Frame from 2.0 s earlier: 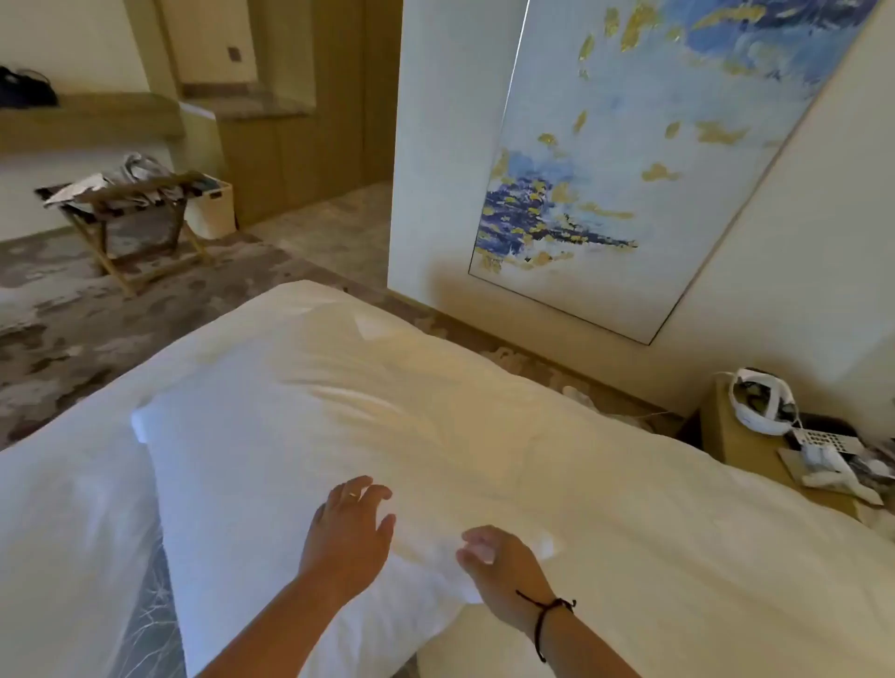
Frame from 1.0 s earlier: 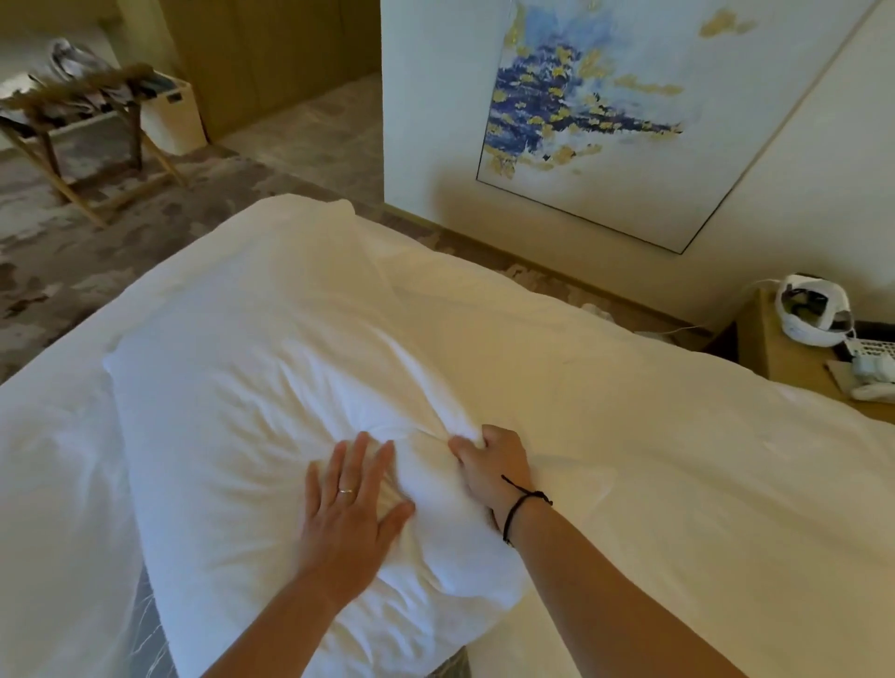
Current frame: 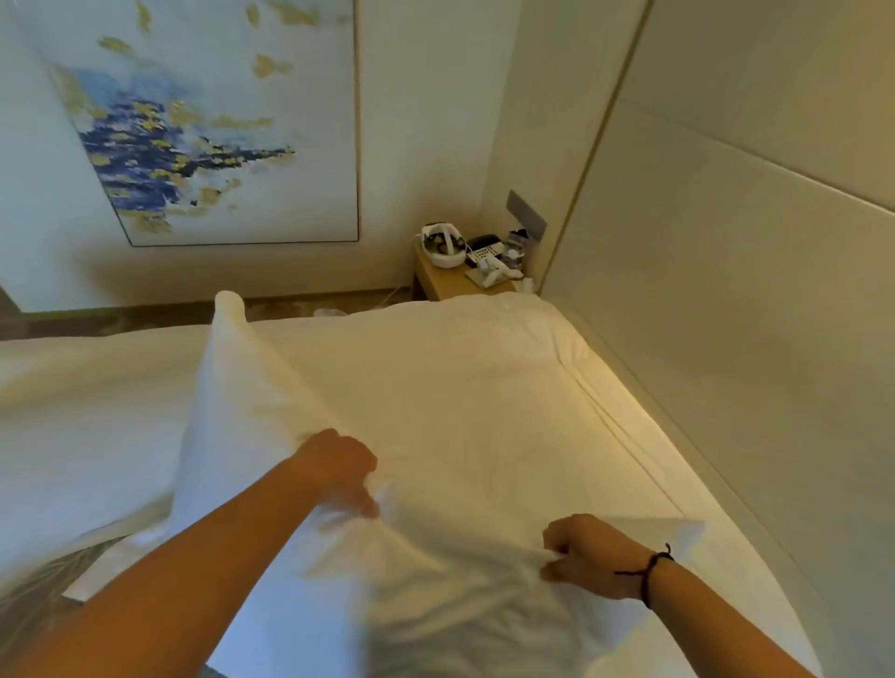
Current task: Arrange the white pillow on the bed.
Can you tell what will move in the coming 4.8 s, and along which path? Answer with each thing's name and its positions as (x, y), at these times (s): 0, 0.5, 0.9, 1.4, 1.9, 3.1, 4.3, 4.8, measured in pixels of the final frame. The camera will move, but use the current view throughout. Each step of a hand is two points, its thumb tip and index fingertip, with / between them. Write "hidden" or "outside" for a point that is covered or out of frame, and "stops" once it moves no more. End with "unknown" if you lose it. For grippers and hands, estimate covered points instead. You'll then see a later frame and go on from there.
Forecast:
large white pillow: (371, 559) (394, 560) (512, 483) (721, 421) (702, 413) (683, 416) stops
smaller white pillow: (119, 562) (119, 562) (119, 562) (119, 562) (119, 562) (119, 562) (91, 490) (209, 489)
left hand: (381, 510)/(366, 475) (396, 471)/(386, 466) (517, 370)/(507, 367) (732, 384)/(693, 353) (733, 435)/(690, 407) (238, 608)/(214, 598) (171, 571)/(122, 571) (257, 532)/(215, 487)
right hand: (542, 572)/(574, 562) (492, 532)/(503, 533) (621, 450)/(622, 469) (787, 395)/(787, 398) (773, 430)/(783, 402) (321, 582)/(309, 544) (260, 470)/(259, 474) (322, 505)/(337, 508)

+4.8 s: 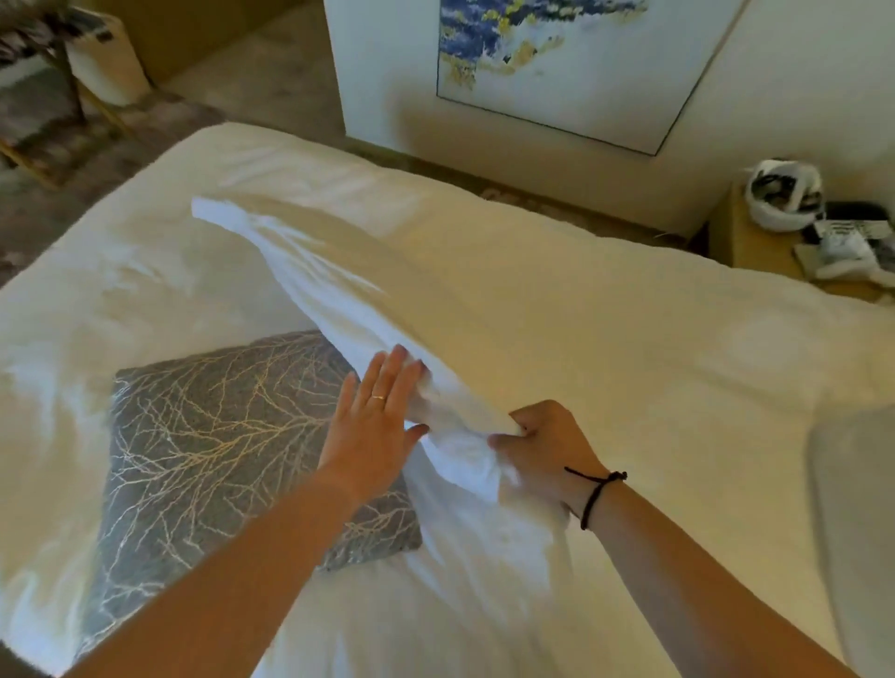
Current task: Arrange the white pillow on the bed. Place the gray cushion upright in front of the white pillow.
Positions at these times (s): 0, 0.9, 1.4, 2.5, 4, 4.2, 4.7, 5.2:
smaller white pillow: (406, 363) (588, 542) (570, 535) (739, 551) (787, 538) stops
left hand: (425, 423)/(409, 355) (708, 525)/(712, 539) (690, 513)/(679, 481) outside (577, 589)/(559, 547) (415, 574)/(407, 541) (287, 556)/(273, 510) (306, 561)/(244, 471)
right hand: (503, 445)/(523, 468) outside/(815, 637) outside outside (678, 643)/(676, 601) (514, 585)/(510, 564) (365, 498)/(395, 494) (336, 468)/(337, 481)

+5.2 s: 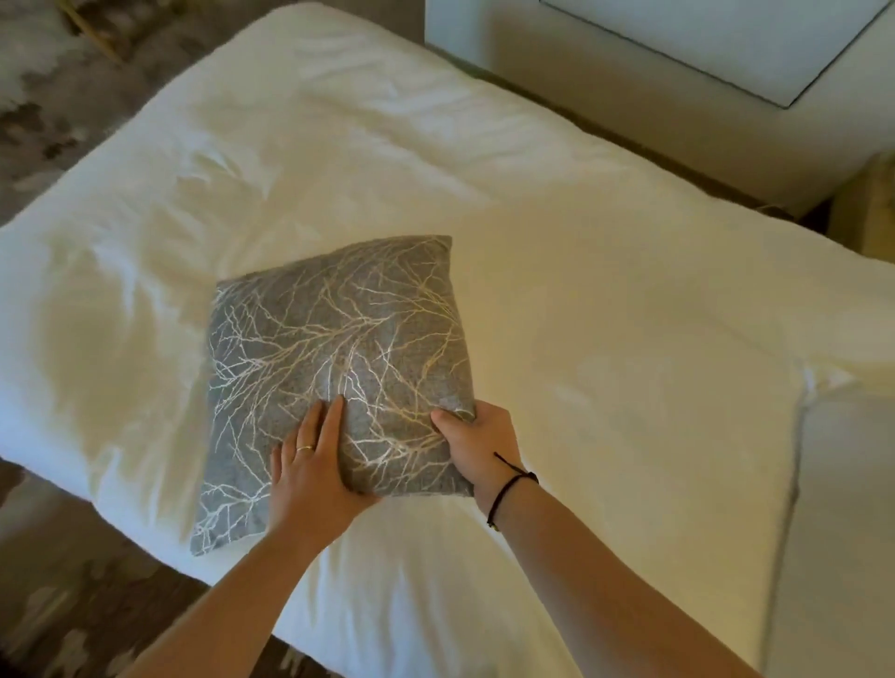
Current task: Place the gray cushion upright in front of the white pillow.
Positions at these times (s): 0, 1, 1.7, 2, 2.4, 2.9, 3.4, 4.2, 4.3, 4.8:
gray branch-patterned cushion: (336, 377) outside outside outside stops
left hand: (389, 494)/(335, 395) outside outside outside outside outside outside outside outside outside
right hand: (434, 409)/(432, 422) outside outside outside unknown

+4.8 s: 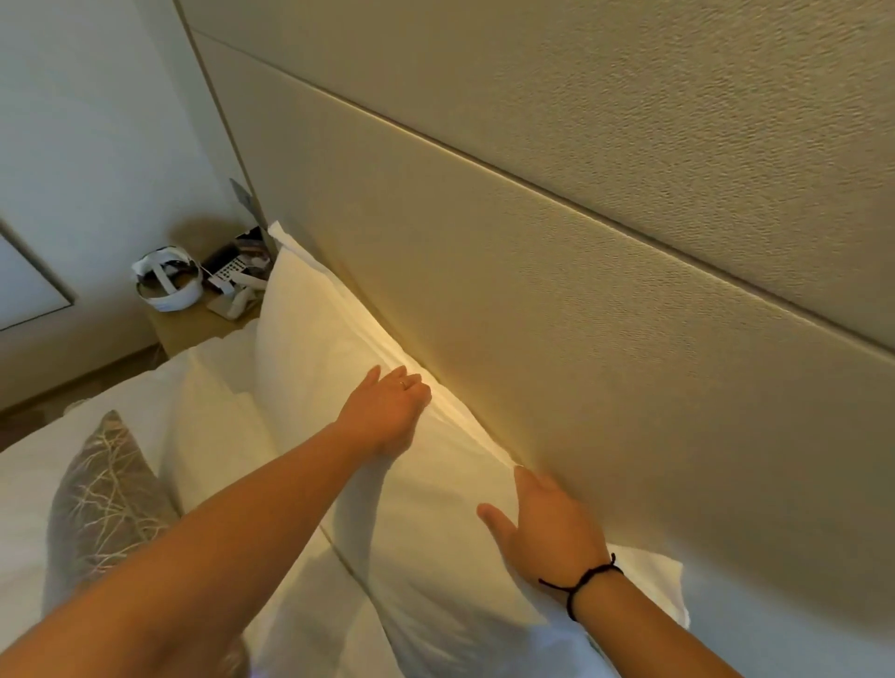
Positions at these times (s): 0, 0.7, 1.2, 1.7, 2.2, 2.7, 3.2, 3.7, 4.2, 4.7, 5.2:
large white pillow: (406, 482) (374, 453) (378, 469) (409, 496) (418, 512) (411, 491) (353, 427) (341, 399) (332, 380) (340, 390) (335, 376)
left hand: (416, 398)/(424, 397) (362, 344)/(357, 349) (354, 355)/(359, 350) (461, 465)/(460, 459) (446, 396)/(446, 397) (412, 362)/(417, 361) (366, 332)/(367, 325) (275, 268)/(280, 254) (263, 206)/(269, 205) (276, 222)/(269, 216) (283, 201)/(284, 204)
right hand: (481, 499)/(512, 465) (423, 422)/(434, 441) (416, 423)/(435, 450) (552, 545)/(560, 558) (641, 574)/(649, 579) (634, 623)/(619, 602) (368, 362)/(370, 347) (362, 336)/(343, 328) (391, 331)/(368, 326) (347, 354)/(369, 326) (347, 356)/(361, 329)

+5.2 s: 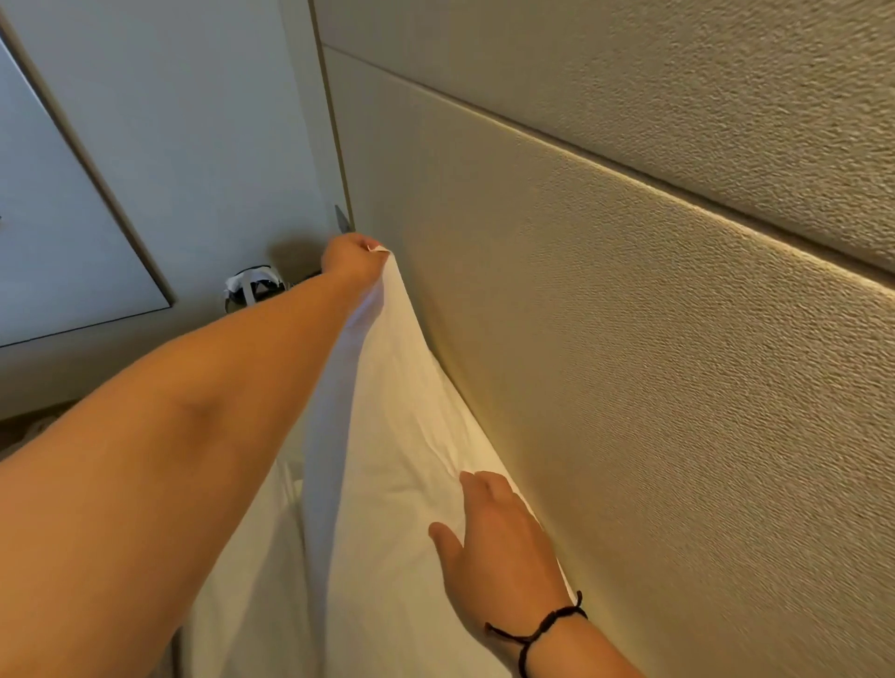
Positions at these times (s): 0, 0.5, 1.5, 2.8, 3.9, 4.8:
large white pillow: (406, 517) (402, 525) (482, 602) (537, 581) stops
smaller white pillow: (252, 587) (252, 587) (252, 587) outside outside outside
left hand: (382, 251)/(383, 253) (386, 276)/(394, 256) (371, 448)/(384, 423) outside outside (270, 470)/(270, 469)
right hand: (432, 511)/(457, 460) (430, 511)/(459, 507) outside outside outside outside

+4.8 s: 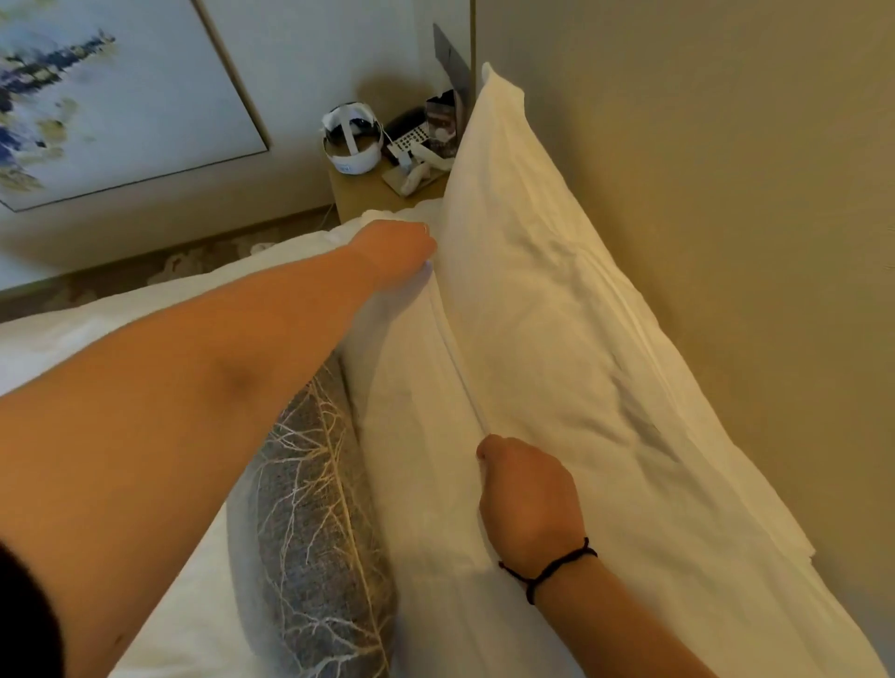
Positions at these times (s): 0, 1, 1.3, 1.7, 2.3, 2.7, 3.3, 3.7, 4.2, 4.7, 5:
smaller white pillow: (420, 461) (436, 522) (436, 533) (408, 538) (399, 469) (399, 469) (399, 469) (502, 654) outside outside hidden
gray branch-patterned cushion: (308, 510) (308, 510) (308, 510) (308, 510) (308, 513) (374, 473) (302, 535) (298, 570) outside outside hidden
left hand: (420, 256)/(417, 258) (407, 419)/(434, 416) (429, 408)/(430, 403) (364, 413)/(363, 373) (255, 499)/(245, 480) (347, 447)/(333, 436) (428, 577)/(333, 501) (468, 609)/(361, 512) outside/(418, 632) outside outside
right hand: (500, 453)/(484, 459) outside/(516, 654) outside (458, 652)/(484, 616) (320, 546)/(319, 469) (394, 516)/(384, 445) outside/(574, 629) outside outside outside unknown

